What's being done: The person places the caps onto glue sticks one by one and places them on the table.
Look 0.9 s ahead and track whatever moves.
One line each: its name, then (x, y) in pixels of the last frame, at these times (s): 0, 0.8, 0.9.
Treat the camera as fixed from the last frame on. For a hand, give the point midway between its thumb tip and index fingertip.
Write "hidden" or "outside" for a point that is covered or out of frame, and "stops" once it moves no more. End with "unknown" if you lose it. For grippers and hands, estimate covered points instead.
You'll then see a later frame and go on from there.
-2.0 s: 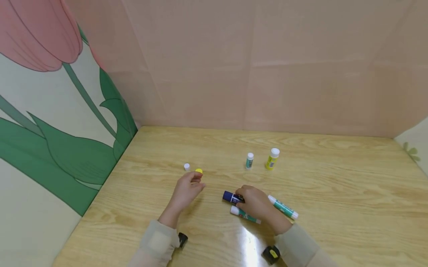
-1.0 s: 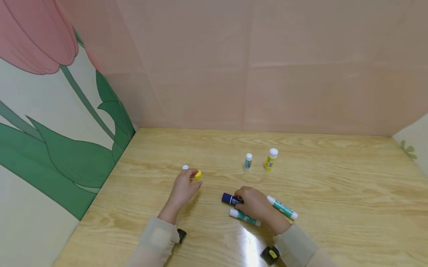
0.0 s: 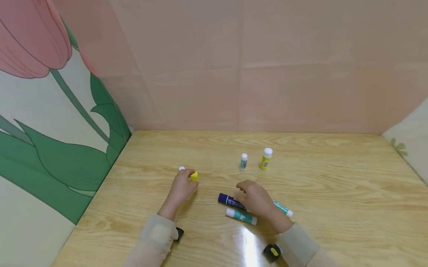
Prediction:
right hand: (247, 192) (258, 182) (260, 181)

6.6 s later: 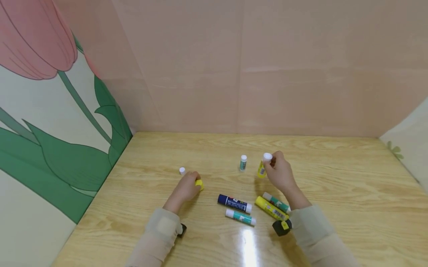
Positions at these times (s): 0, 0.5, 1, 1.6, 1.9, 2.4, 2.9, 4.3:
yellow glue stick cap: (199, 185) (207, 178) (212, 177) (219, 177) (221, 177) (225, 179) (228, 180) (231, 182)
yellow glue stick: (264, 166) (264, 169) (263, 172) (261, 176) (260, 178) (259, 182) (257, 185) (255, 187)
left hand: (211, 183) (218, 176) (222, 175) (228, 174) (230, 175) (234, 176) (237, 177) (239, 179)
right hand: (278, 161) (277, 162) (275, 165) (272, 168) (271, 171) (269, 174) (265, 178) (259, 186)

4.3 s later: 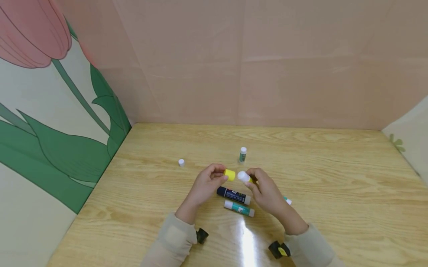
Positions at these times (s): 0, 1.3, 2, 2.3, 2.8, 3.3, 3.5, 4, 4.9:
yellow glue stick cap: (229, 175) (231, 177) (232, 178) (233, 180) (233, 181) (234, 181) (234, 182) stops
yellow glue stick: (253, 180) (251, 183) (250, 185) (250, 187) (249, 187) (249, 188) stops
left hand: (237, 172) (240, 174) (241, 175) (241, 177) (242, 178) (243, 179) (243, 179) stops
right hand: (257, 179) (253, 182) (252, 184) (252, 185) (252, 186) (251, 186) stops

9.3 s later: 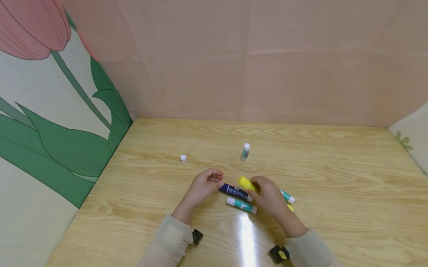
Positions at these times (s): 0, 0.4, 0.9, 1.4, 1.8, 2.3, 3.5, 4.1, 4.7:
left hand: (234, 178) (229, 177) (223, 175) (218, 174) (213, 173) (208, 171) (201, 167) stops

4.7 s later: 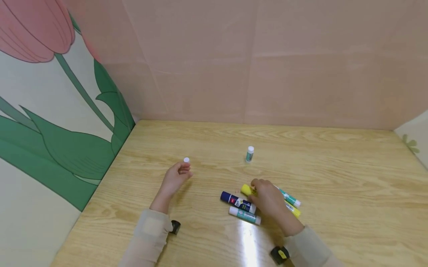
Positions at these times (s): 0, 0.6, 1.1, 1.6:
right hand: (261, 191) (261, 182) (262, 178) (260, 173)

